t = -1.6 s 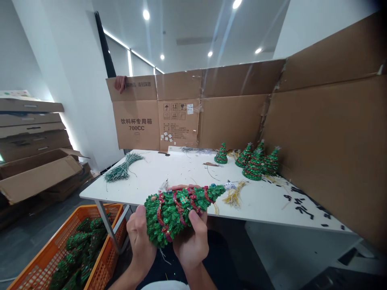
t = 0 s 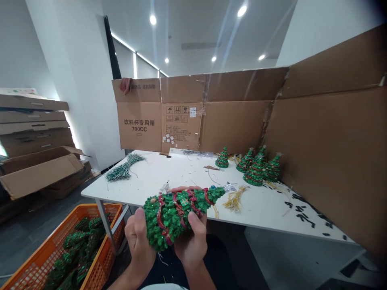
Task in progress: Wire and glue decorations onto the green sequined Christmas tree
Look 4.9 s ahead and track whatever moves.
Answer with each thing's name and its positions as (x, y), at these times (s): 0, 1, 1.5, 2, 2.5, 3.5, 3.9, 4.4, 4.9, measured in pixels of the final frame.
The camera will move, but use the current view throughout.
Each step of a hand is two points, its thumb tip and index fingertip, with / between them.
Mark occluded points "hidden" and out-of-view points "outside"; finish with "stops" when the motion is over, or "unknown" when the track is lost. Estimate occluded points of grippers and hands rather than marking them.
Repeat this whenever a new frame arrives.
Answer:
green sequined Christmas tree with red garland: (178, 213) (188, 212) (185, 213) (183, 214) (185, 214) (184, 212) (186, 211) (189, 209) (195, 205)
left hand: (144, 205)/(145, 232) (169, 216)/(165, 237) (176, 246)/(147, 238) (175, 241)/(154, 244) (164, 232)/(144, 240) (172, 234)/(146, 234) (169, 233)/(149, 233) (172, 229)/(151, 226) (181, 224)/(160, 230)
right hand: (190, 209)/(190, 186) (208, 203)/(195, 182) (205, 201)/(190, 188) (202, 199)/(189, 188) (207, 205)/(195, 191) (203, 198)/(190, 185) (206, 201)/(194, 186) (207, 203)/(201, 184) (212, 202)/(211, 181)

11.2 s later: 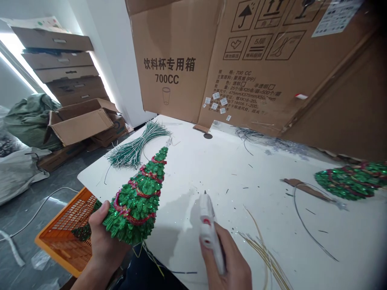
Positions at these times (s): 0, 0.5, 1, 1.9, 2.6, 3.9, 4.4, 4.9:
green sequined Christmas tree with red garland: (140, 200) (160, 212) (174, 228) (179, 232) (178, 233) (178, 234) (178, 238) (178, 239)
white hot glue gun with red trigger: (209, 227) (187, 231) (204, 248) (204, 248) hidden hidden hidden hidden
left hand: (106, 199)/(132, 192) (133, 212)/(151, 198) (152, 233)/(164, 219) (157, 245)/(162, 212) (155, 249)/(163, 214) (160, 254)/(162, 217) (155, 256)/(159, 213) (152, 259)/(159, 213)
right hand: (204, 237)/(204, 224) (182, 241)/(189, 220) (216, 245)/(208, 231) (207, 247)/(197, 229) (205, 246)/(197, 231) (198, 246)/(198, 229) (197, 250)/(195, 234) (196, 249)/(194, 234)

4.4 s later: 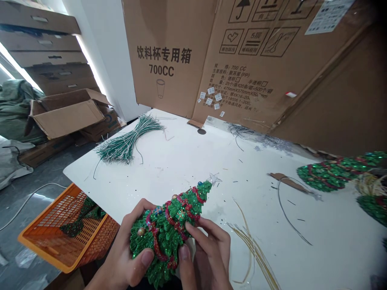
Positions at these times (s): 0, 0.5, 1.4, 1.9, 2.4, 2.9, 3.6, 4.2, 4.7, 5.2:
left hand: (145, 249)/(150, 207) (142, 252)/(150, 207) (144, 248)/(153, 206) (143, 251)/(153, 207) (144, 250)/(153, 208) (146, 245)/(158, 215) (142, 249)/(153, 208) (147, 242)/(157, 213) (150, 241)/(157, 216) (147, 243)/(157, 217)

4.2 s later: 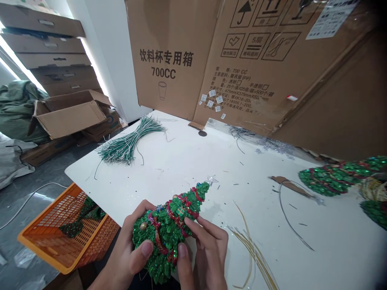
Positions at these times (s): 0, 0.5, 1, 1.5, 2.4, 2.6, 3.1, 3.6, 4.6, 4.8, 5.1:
left hand: (147, 243)/(157, 214) (150, 242)/(157, 217) (147, 244)/(157, 218) (150, 244)/(158, 219) (149, 240)/(158, 222) (151, 241)/(158, 221) (149, 240)/(157, 224) (150, 239)/(159, 222) (150, 233)/(160, 221) (150, 235)/(160, 220) (149, 240)/(160, 217)

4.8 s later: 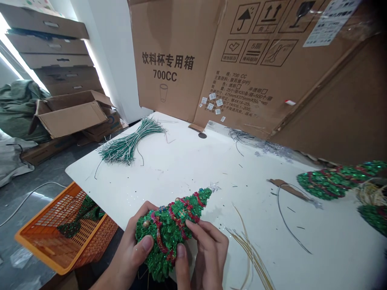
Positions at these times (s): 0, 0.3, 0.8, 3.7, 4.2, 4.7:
green sequined Christmas tree with red garland: (170, 229) (170, 229) (167, 231) (279, 204) (258, 202) (261, 205)
left hand: (149, 235)/(159, 220) (148, 240)/(159, 218) (144, 241)/(156, 216) unknown
right hand: (185, 240)/(185, 223) (185, 241)/(185, 221) (182, 244)/(183, 224) (271, 198)/(294, 191) (252, 200)/(272, 195) (254, 201)/(272, 195)

